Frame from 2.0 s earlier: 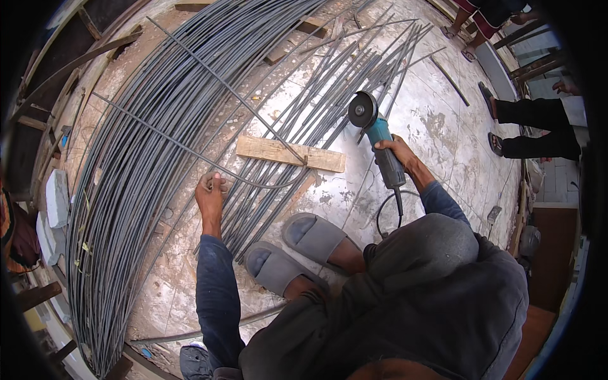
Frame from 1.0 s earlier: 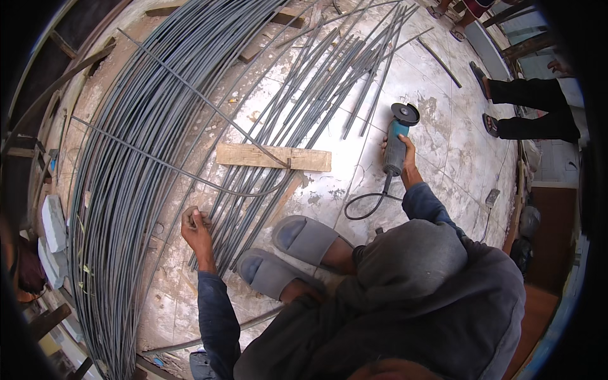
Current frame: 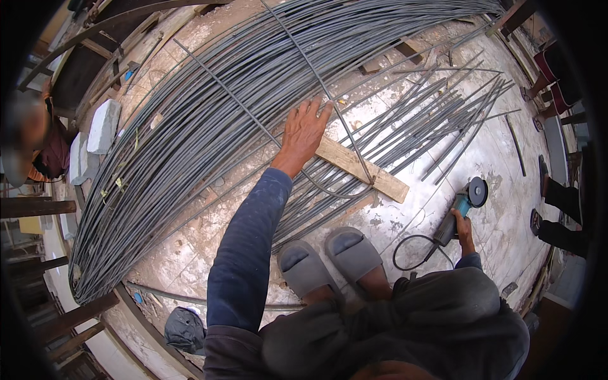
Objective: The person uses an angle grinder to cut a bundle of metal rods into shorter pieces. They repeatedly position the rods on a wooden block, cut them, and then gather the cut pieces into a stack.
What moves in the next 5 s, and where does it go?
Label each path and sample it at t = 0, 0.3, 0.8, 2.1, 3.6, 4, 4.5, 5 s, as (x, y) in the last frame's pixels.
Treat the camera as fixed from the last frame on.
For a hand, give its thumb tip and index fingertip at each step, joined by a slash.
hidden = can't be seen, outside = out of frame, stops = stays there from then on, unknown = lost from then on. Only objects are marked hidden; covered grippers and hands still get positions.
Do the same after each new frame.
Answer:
wooden block: (359, 167) (359, 167) (359, 167) (359, 167) (369, 174) (357, 173) (314, 190) (215, 236)
hooked metal rod: (321, 85) (317, 78) (313, 125) (259, 144) stops
bundle of cut metal rods: (467, 128) (467, 128) (467, 128) (467, 128) (456, 142) (457, 144) (457, 145) (397, 181)
left hand: (318, 120)/(328, 101) (329, 108)/(336, 98) (330, 148)/(326, 140) (257, 147)/(242, 151) (351, 177)/(340, 169) (382, 177)/(390, 160) (332, 190)/(340, 158) (291, 196)/(281, 166)
right hand: (455, 211)/(454, 218) (455, 211)/(455, 215) (455, 212)/(453, 219) (454, 211)/(453, 218) (448, 138)/(441, 138) (453, 140)/(450, 144) (452, 144)/(449, 147) (380, 182)/(373, 185)

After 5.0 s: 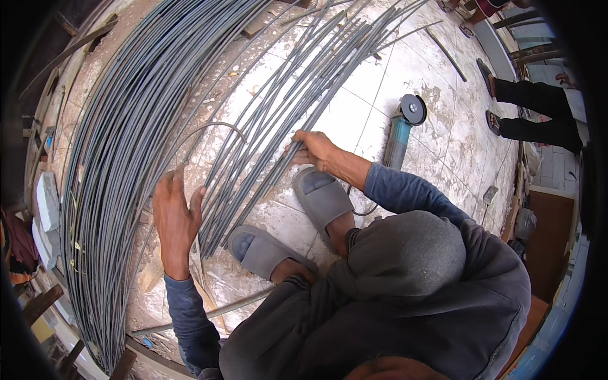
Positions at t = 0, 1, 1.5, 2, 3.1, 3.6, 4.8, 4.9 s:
bundle of cut metal rods: (309, 128) (274, 169) (291, 168) (287, 186) (287, 182) (281, 210) (278, 197) (279, 194)
left hand: (203, 192)/(180, 168) (228, 261)/(218, 264) (258, 234)/(249, 233) (254, 220)/(259, 236) (263, 237)/(255, 235) (266, 239)/(262, 233) (269, 227)/(261, 210) (264, 225)/(261, 215)
right hand: (294, 136)/(290, 142) (300, 164)/(296, 154) (338, 82)/(339, 75) (353, 63)/(348, 60) (317, 120)/(312, 116) (313, 122)/(309, 120) (304, 197)/(282, 177) (310, 197)/(288, 172)

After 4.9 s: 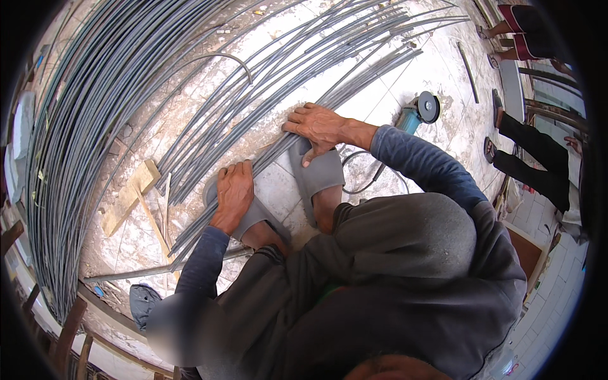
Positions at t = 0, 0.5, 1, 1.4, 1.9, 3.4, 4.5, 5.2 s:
bundle of cut metal rods: (277, 147) (279, 141) (288, 169) (277, 166) (280, 161) (272, 164) (547, 56) hidden
left hand: (248, 178)/(247, 168) (242, 184)/(236, 174) (254, 207)/(252, 193) (255, 193)/(251, 180) (271, 191)/(254, 173) (253, 182)/(254, 173) (154, 106)/(119, 80) unknown
right hand: (305, 160)/(289, 128) (298, 140)/(304, 115) (311, 163)/(316, 140) (291, 129)/(288, 111) (283, 110)/(283, 99) (284, 152)/(279, 147) unknown

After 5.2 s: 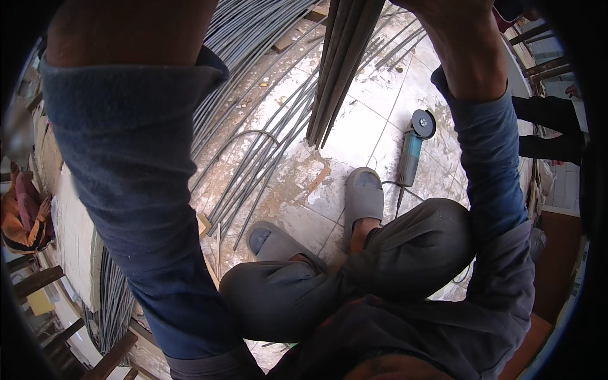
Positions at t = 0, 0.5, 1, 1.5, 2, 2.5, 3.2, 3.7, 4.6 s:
bundle of cut metal rods: (350, 38) outside (87, 233) (205, 338) (220, 311) (147, 367) hidden hidden hidden

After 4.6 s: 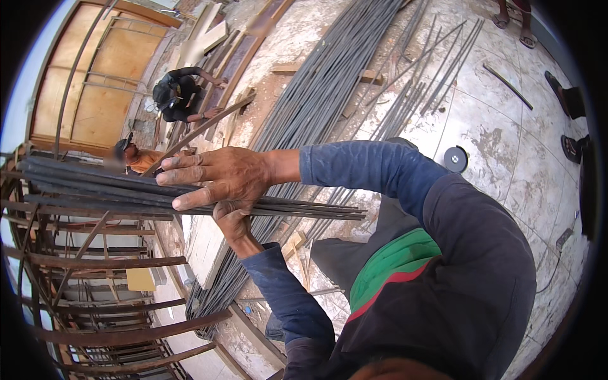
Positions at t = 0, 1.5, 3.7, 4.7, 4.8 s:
bundle of cut metal rods: (209, 199) (270, 242) (222, 201) (258, 212) (263, 216)
left hand: (243, 206)/(220, 185) (198, 259)/(198, 262) (222, 191)/(227, 175) (238, 209)/(231, 213) (236, 215)/(228, 220)
right hand: (221, 218)/(184, 207) (390, 131)/(388, 129) (115, 148)/(127, 140) (340, 120)/(343, 120) (383, 120)/(384, 120)

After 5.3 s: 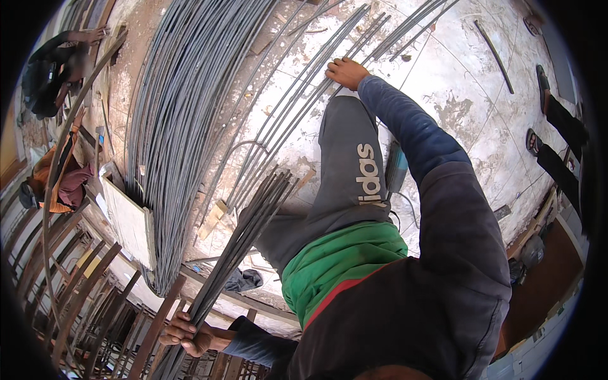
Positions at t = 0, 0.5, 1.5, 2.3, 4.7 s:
bundle of cut metal rods: (214, 285) (205, 305) (171, 328) (133, 324) (155, 329)
left hand: (182, 342)/(177, 340) (189, 340)/(184, 339) (176, 318)/(170, 317) (176, 298)/(140, 286) (158, 300)/(145, 295)
right hand: (343, 78)/(330, 73) (345, 78)/(343, 76) (238, 42)/(166, 51) (101, 341)/(94, 350) outside/(125, 360)

